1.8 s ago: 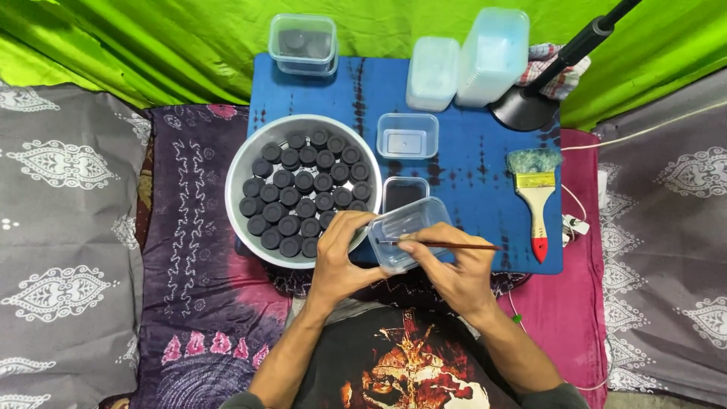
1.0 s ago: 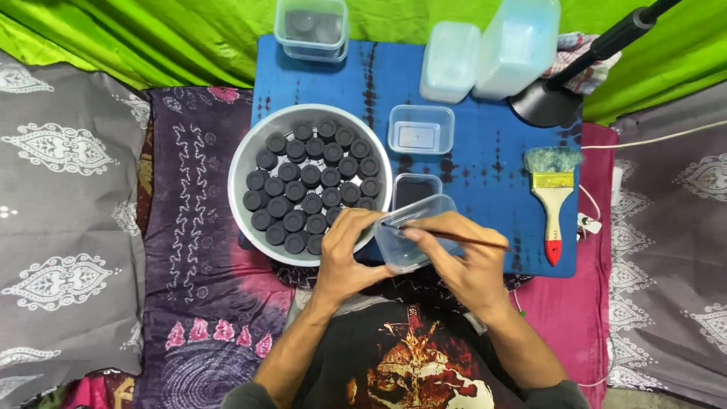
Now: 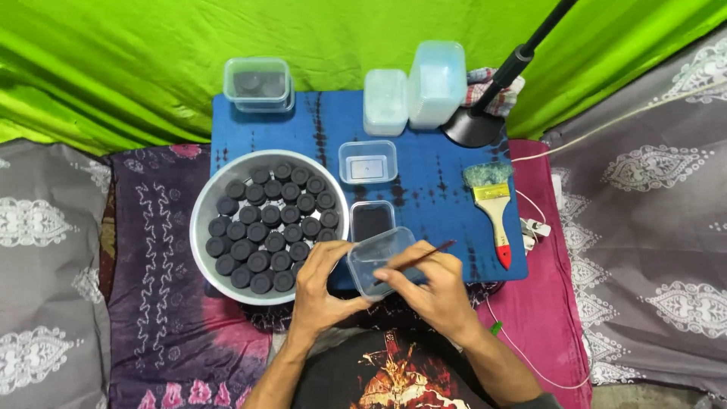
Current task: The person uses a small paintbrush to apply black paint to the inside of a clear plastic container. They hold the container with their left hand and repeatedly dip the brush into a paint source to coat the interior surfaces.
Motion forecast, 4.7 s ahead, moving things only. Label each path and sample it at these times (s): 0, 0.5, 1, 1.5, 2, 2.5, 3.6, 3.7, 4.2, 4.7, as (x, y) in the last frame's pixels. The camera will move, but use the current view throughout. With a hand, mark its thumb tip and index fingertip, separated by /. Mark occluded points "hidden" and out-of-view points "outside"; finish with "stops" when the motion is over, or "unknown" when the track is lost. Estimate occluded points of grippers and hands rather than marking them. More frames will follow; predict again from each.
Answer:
thin red-handled paintbrush: (413, 261) (416, 265) (415, 259) (415, 250) (424, 248) (424, 241) (422, 250) (413, 251) (413, 264) (407, 264)
left hand: (382, 295)/(356, 249) (380, 298)/(352, 251) (378, 294)/(349, 248) (374, 293)/(346, 247) (360, 282)/(341, 242) (385, 306)/(363, 233) (384, 305)/(350, 246) stops
right hand: (378, 270)/(383, 273) (381, 276)/(384, 279) (380, 270)/(384, 273) (382, 260)/(384, 272) (388, 255)/(391, 269) (388, 241)/(386, 254) (384, 250)/(386, 260) (383, 251)/(384, 261) (370, 265)/(379, 275) (370, 268)/(380, 277)

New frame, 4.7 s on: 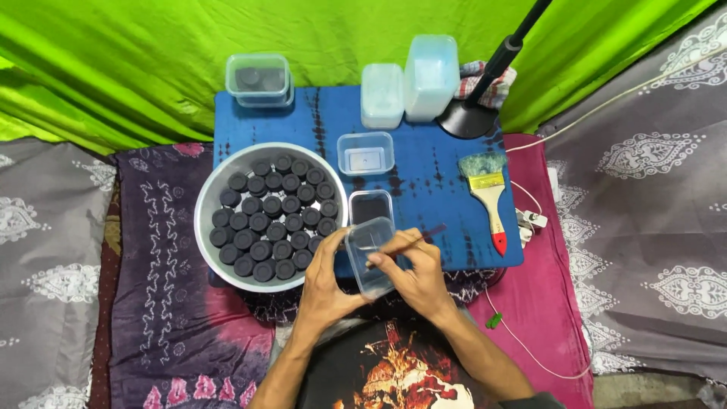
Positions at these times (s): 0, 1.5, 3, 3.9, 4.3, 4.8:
thin red-handled paintbrush: (404, 248) (412, 260) (407, 255) (411, 242) (423, 248) (414, 250)
right hand: (369, 251)/(379, 260) (370, 268)/(382, 276) (362, 252)/(363, 258) (370, 240)/(371, 246) (382, 243)/(380, 248) (376, 251)/(374, 254)

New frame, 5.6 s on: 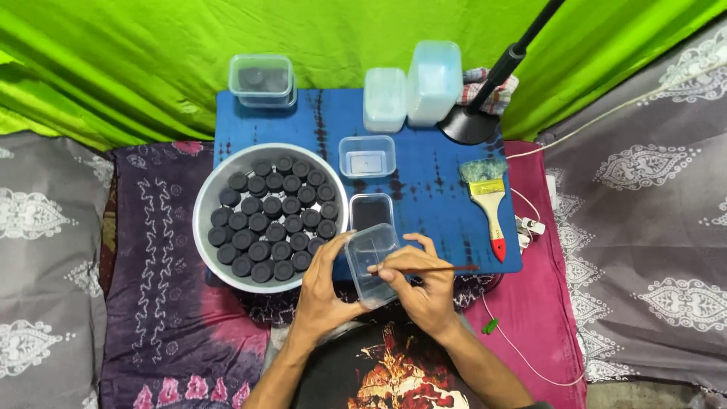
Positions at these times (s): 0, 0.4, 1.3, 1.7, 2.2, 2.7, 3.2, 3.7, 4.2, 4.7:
thin red-handled paintbrush: (421, 269) (413, 268) (406, 250) (416, 243) (412, 255) (408, 263) (407, 245) (416, 238) (401, 257) (419, 291)
left hand: (384, 298)/(349, 236) (378, 284)/(340, 233) (381, 295)/(347, 237) (385, 298)/(351, 238) (380, 294)/(345, 235) (376, 292)/(341, 233) (380, 297)/(347, 236) (383, 298)/(351, 238) (379, 294)/(345, 235) (378, 322)/(352, 247)
right hand: (376, 266)/(377, 272) (373, 276)/(369, 276) (366, 254)/(368, 258) (375, 244)/(372, 249) (373, 253)/(371, 258) (368, 265)/(368, 270) (369, 247)/(369, 252) (372, 236)/(371, 242) (366, 268)/(369, 266) (383, 286)/(369, 282)

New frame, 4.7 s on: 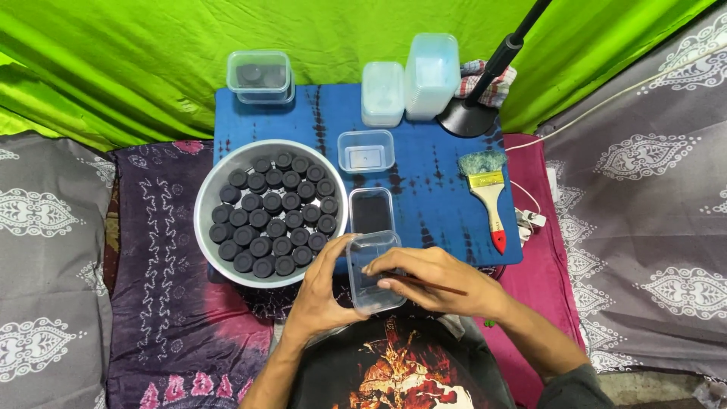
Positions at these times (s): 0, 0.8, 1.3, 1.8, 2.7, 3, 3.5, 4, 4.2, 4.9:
thin red-handled paintbrush: (418, 283) (418, 254) (420, 253) (422, 251) (426, 266) (417, 285) (411, 269) (429, 259) (434, 262) (429, 269)
right hand: (382, 279)/(369, 275) (382, 252)/(377, 256) (380, 256)/(380, 256) (397, 245)/(393, 251) (395, 255)/(393, 259) (388, 277)/(391, 278) (368, 260)/(362, 259) (393, 255)/(395, 249) (396, 258)/(398, 253) (392, 266)/(394, 259)

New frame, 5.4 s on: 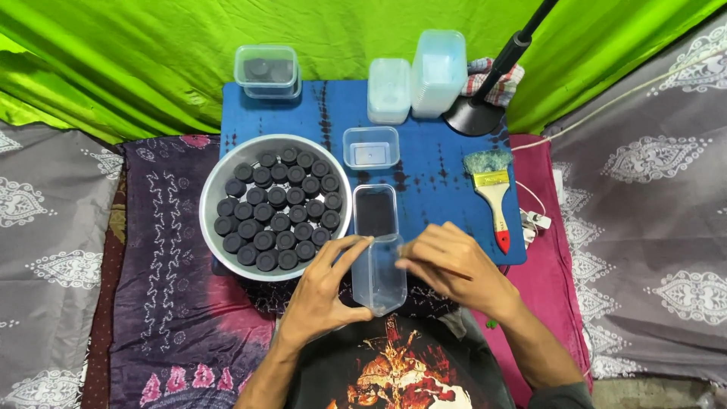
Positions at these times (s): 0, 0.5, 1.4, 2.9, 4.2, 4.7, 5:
thin red-handled paintbrush: (431, 264) (421, 268) (427, 261) (425, 261) (430, 253) (446, 261) (435, 258)
right hand: (399, 268)/(401, 261) (396, 269)/(405, 273) (399, 257)/(407, 263) (396, 258)/(402, 257) (399, 246)/(404, 251) (413, 253)/(417, 257) (403, 252)/(409, 260)

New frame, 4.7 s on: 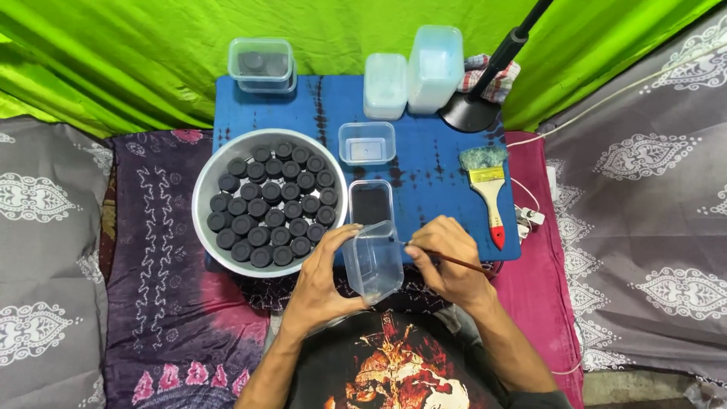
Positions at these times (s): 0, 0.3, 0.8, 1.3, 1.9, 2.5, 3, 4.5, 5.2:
thin red-handled paintbrush: (441, 256) (430, 253) (427, 253) (449, 254) (415, 275) (424, 262) (437, 246) (441, 264) (444, 265)
right hand: (407, 248)/(411, 253) (398, 247)/(404, 255) (395, 250)/(404, 261) (408, 250)/(410, 257) (385, 266)/(395, 271) (396, 252)/(404, 264) (411, 237)/(411, 244) (409, 255)/(419, 268) (413, 257)/(421, 269)

